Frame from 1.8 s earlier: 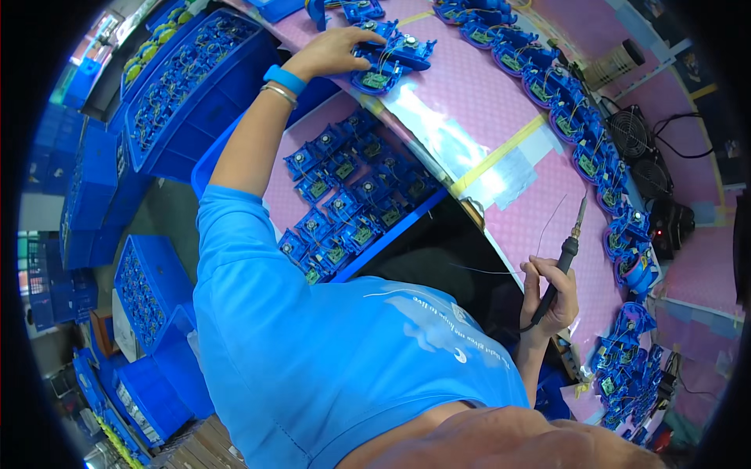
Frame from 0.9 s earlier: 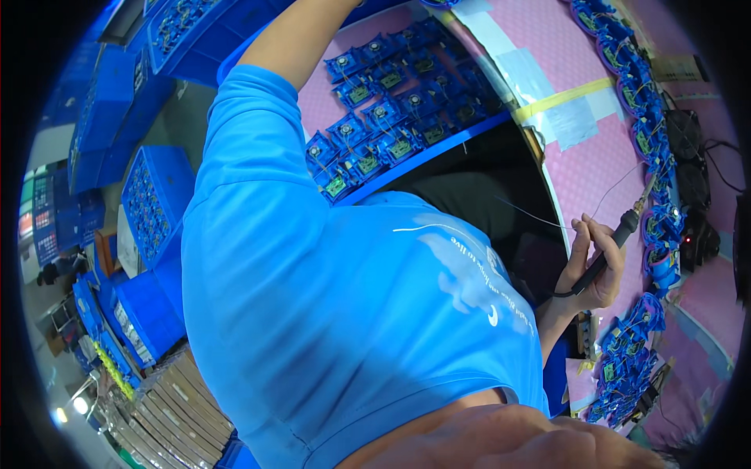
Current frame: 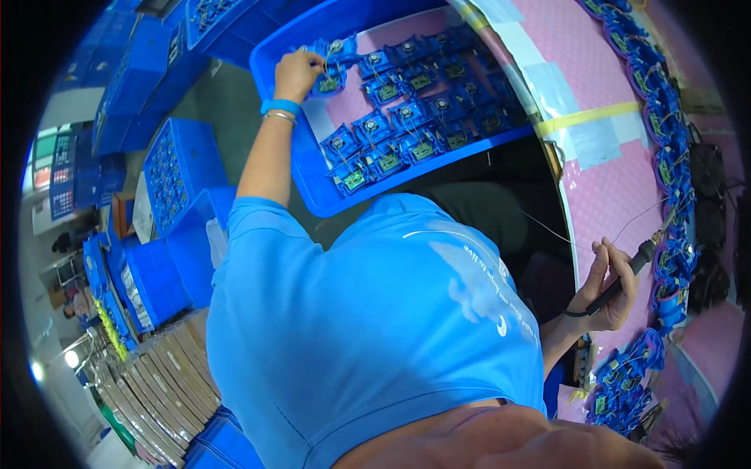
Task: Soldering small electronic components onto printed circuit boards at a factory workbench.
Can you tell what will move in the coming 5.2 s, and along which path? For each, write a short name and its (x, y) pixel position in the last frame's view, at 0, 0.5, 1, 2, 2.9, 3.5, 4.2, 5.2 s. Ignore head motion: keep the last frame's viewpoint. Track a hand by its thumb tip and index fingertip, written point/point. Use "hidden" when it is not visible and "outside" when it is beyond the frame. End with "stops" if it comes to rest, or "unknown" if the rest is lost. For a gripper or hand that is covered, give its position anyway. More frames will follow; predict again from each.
black soldering iron: (634, 265) (633, 246) (637, 244) (630, 223) (633, 242) (631, 221) (642, 227) (645, 333)
thin solder wire: (603, 245) (602, 230) (610, 227) (601, 210) (602, 207) (603, 205) (614, 208) (632, 301)
blue housing with circuit board: (331, 66) (346, 97) (346, 97) (346, 97) hidden hidden hidden hidden
blue housing with circuit board: outside outside outside outside (407, 1) hidden hidden hidden
left hand: (322, 67)/(323, 61) (362, 33)/(359, 24) outside outside (380, 12)/(390, 0) outside outside (575, 63)/(595, 68)
right hand: (603, 248)/(614, 253) (600, 233)/(613, 237) (605, 231)/(616, 233) (595, 215)/(608, 217) (601, 228)/(614, 228) (599, 213)/(611, 211) (611, 212)/(621, 215) (625, 299)/(637, 314)

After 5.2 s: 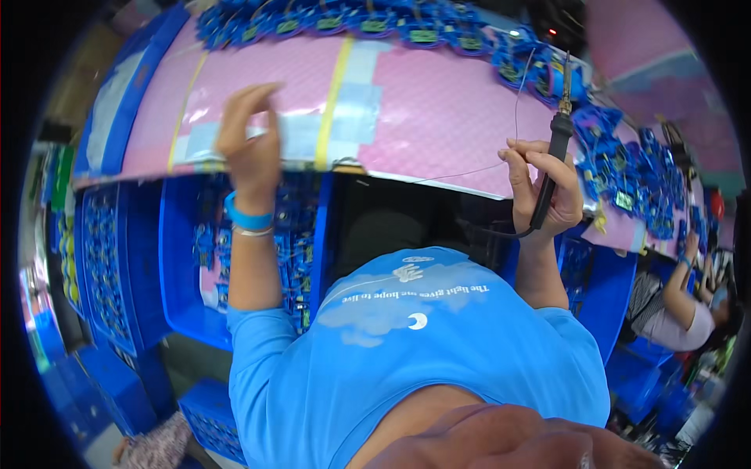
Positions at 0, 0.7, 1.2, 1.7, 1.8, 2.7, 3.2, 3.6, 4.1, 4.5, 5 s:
black soldering iron: (556, 147) (557, 166) (569, 183) (572, 184) (573, 173) (502, 153) (474, 159) (496, 198) (496, 208) (460, 168) (452, 142)
thin solder wire: (514, 150) (528, 155) (536, 157) (515, 161) (511, 162) (456, 175) (434, 186) (448, 218) (447, 217) (422, 183) (412, 186)
blue housing with circuit board: (467, 32) (450, 30) (474, 28) (488, 29) (438, 50) (205, 275) (210, 275) (208, 273) (209, 301) (209, 273) (188, 278)
left hand: (273, 104)/(280, 89) (451, 34)/(448, 27) (483, 32)/(479, 25) (510, 15)/outside (440, 33)/(429, 8) (213, 282)/(214, 280) (214, 285)/(214, 278) (207, 277)/(206, 270) (326, 214)/(325, 204) (210, 278)/(211, 272) (185, 292)/(183, 286)
right hand: (510, 155)/(528, 151) (524, 169)/(544, 168) (540, 161)/(547, 155) (546, 167)/(558, 159) (538, 166)/(552, 158) (470, 174)/(475, 163) (447, 186)/(451, 176) (455, 204)/(462, 199) (455, 199)/(463, 194) (431, 185)/(435, 176) (424, 172)/(426, 163)

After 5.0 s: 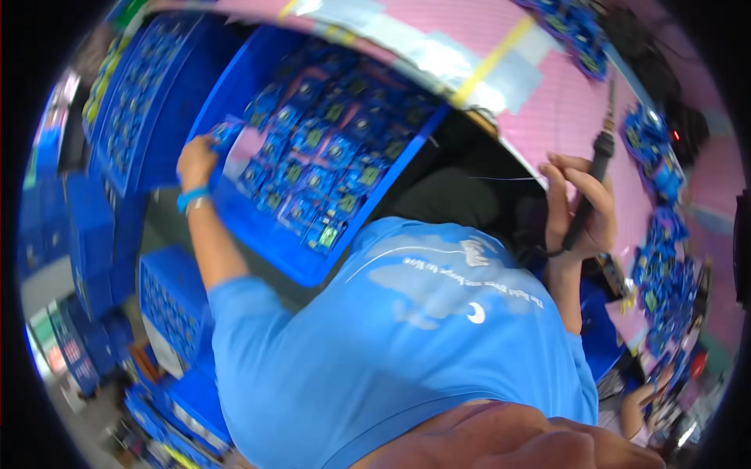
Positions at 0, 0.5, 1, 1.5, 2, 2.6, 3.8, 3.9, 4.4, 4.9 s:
black soldering iron: (597, 166) (629, 204) (612, 169) (616, 189) (595, 201) (578, 193) (574, 181) (574, 180) (583, 188) (592, 191)
thin solder wire: (542, 176) (599, 185) (572, 151) (557, 99) (559, 97) (566, 101) stops
blue housing with circuit board: (227, 132) (549, 108) (556, 116) stops
left hand: (215, 145)/(215, 139) (511, 114)/(539, 115) (553, 144)/(556, 135) (545, 111)/(544, 105) (546, 118)/(546, 111) stops
right hand: (555, 171)/(572, 167) (591, 199)/(616, 200) (585, 180)/(597, 171) (622, 215)/(622, 195) (591, 229)/(600, 212) (568, 214)/(582, 200) (563, 193)/(577, 187) (563, 193)/(577, 186) (585, 204)/(592, 192) (591, 208)/(598, 195)

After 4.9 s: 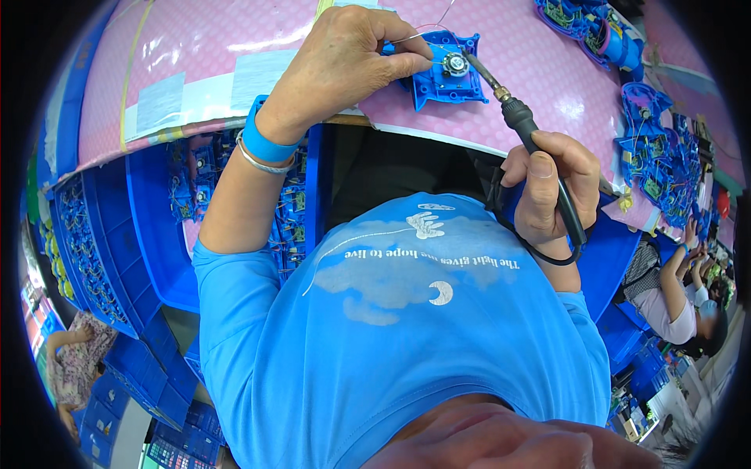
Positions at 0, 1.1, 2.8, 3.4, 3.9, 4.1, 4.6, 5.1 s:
black soldering iron: (526, 129) (512, 96) (562, 159) (469, 156) (340, 69) (340, 69) (321, 49) (312, 48)
thin solder wire: (437, 26) (473, 165) (452, 187) hidden hidden hidden hidden hidden
blue housing with circuit board: (427, 68) (427, 68) (189, 228) hidden hidden hidden hidden hidden
left hand: (424, 64)/(421, 55) (431, 194)/(448, 170) (190, 232)/(191, 227) (442, 183)/(445, 206) (357, 105)/(371, 75) (350, 101)/(357, 73) (338, 86)/(342, 62) (330, 83)/(330, 61)
right hand: (532, 154)/(536, 130) (505, 148)/(503, 115) (573, 191)/(546, 170) (452, 206)/(467, 182) (555, 181)/(550, 174) (500, 151)/(501, 144) (478, 151)/(479, 145) (490, 153)/(483, 152)

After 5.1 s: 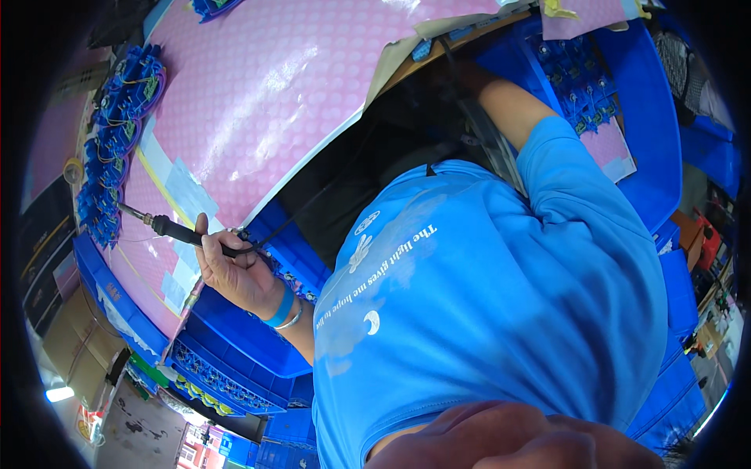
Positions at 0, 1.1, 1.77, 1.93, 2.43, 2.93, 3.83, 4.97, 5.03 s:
black soldering iron: (178, 231) (184, 197) (195, 185) (194, 147) (175, 177) (226, 162) (308, 97) (304, 103) (304, 103)
pink taped divider sheet: hidden hidden (474, 126) (504, 139) (267, 345) (188, 416) (276, 332) (269, 301) (269, 301)
left hand: (202, 236)/(199, 214) (211, 213)/(196, 191) (212, 186)/(214, 167) (226, 155)/(235, 135) (204, 166)/(217, 155) (264, 168)/(271, 156) (532, 178)/(535, 175) (405, 117)/(407, 109) (353, 120)/(354, 111)
right hand: (428, 82)/(425, 85) (422, 80)/(425, 79) (504, 117)/(498, 106) (657, 123)/(642, 94) unknown

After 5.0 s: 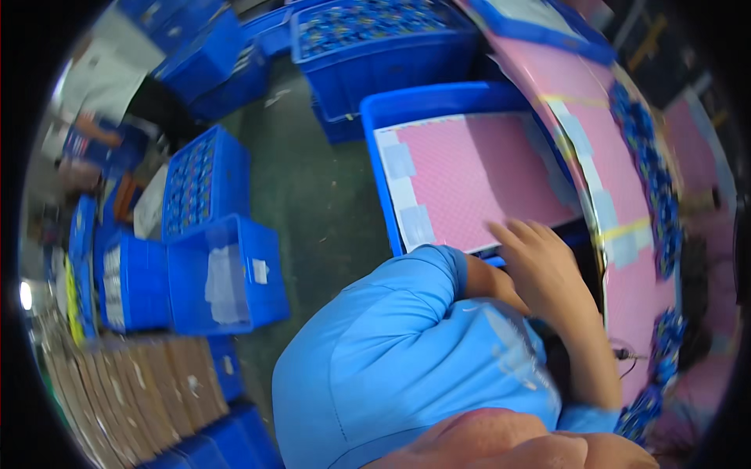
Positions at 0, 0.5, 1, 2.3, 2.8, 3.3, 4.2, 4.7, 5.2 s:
black soldering iron: (617, 353) (639, 322) (647, 381) (646, 383) (644, 384) (651, 377) (650, 356) (655, 353) (649, 359)
thin solder wire: hidden hidden hidden (616, 354) (604, 340) (608, 338) (604, 329) hidden hidden
blue housing with circuit board: (667, 258) (667, 258) (667, 258) (653, 284) (630, 255) (507, 174) (536, 219) (568, 222) (568, 222)
left hand: (597, 367)/(597, 367) (626, 337)/(629, 340) (633, 362)/(621, 368) (656, 275)/(656, 273) (626, 246)/(627, 240) (502, 166)/(498, 160) (542, 212)/(543, 185) (646, 186)/(660, 187) (654, 219)/(655, 217)
right hand: (520, 258)/(506, 231) (626, 346)/(640, 327) (644, 373)/(650, 368) (639, 374)/(646, 372) (637, 373)/(644, 373) (645, 364)/(653, 364) (641, 349)/(649, 345) stops

